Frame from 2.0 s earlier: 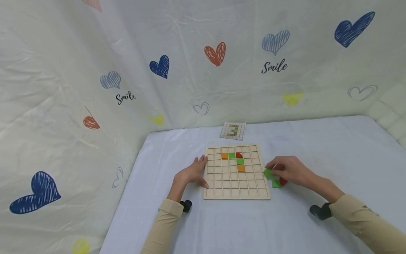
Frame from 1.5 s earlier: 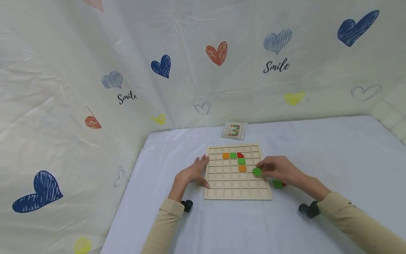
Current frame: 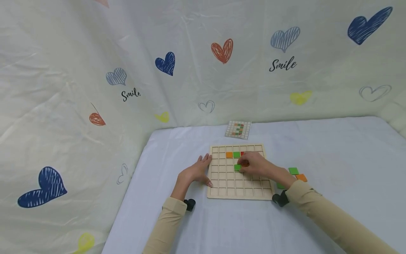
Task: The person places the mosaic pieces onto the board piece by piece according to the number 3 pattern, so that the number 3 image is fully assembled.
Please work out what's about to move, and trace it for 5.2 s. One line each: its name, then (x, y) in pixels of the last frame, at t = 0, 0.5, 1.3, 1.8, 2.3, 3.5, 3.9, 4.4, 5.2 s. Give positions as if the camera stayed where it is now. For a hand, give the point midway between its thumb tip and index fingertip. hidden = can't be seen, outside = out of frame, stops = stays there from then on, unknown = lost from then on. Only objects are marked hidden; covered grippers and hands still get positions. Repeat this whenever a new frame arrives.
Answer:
green square tile: (280, 186) (280, 186) (280, 186) (280, 186) (281, 184) (273, 174) (266, 174) (257, 173) (247, 175)
right hand: (244, 169) (245, 168) (268, 170) (284, 177) (285, 186) (281, 174) (274, 174) (264, 174) (253, 176)

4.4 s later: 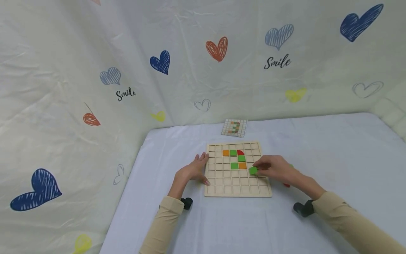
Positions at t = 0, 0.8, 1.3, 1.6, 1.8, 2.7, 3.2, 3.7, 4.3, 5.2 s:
green square tile: (253, 171) (243, 173) stops
red quarter-circle tile: (287, 186) (287, 186) (287, 186) (287, 186) (287, 186) (287, 186) (285, 180) (283, 179) (275, 173) (253, 178)
right hand: (260, 172) (250, 173) (251, 173) (256, 172) (260, 173) (284, 176) (291, 184) (288, 183) (280, 176) (258, 178)

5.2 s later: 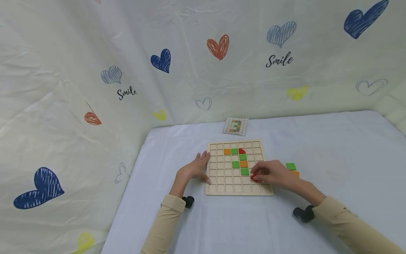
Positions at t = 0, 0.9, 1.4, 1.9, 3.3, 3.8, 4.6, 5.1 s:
red quarter-circle tile: (254, 177) (245, 179) stops
green square tile: (291, 167) (291, 167) (291, 167) (291, 167) (290, 166) (290, 168) (282, 167) (275, 169)
right hand: (259, 177) (250, 181) (250, 182) (258, 178) (296, 168) (294, 170) (288, 166) (281, 168)

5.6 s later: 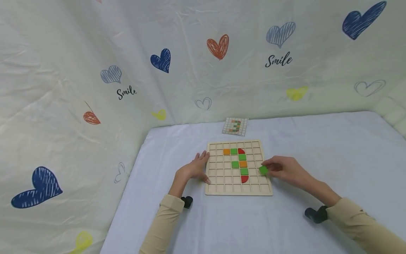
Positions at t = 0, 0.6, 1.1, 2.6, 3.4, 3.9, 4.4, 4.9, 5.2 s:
green square tile: (263, 170) (249, 173) (239, 178) stops
orange square tile: (294, 175) (294, 175) (294, 175) (294, 175) (294, 175) (293, 175) (292, 175) (283, 174) (275, 172)
right hand: (271, 171) (257, 174) (245, 179) (264, 176) (290, 175) (296, 177) (296, 174) (289, 174) (282, 173)

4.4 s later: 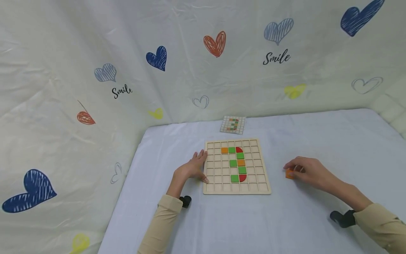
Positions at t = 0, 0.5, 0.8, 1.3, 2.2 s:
orange square tile: (290, 174) (281, 173) (273, 171) (259, 170) (232, 177)
right hand: (294, 172) (287, 172) (280, 172) (266, 172) (238, 177)

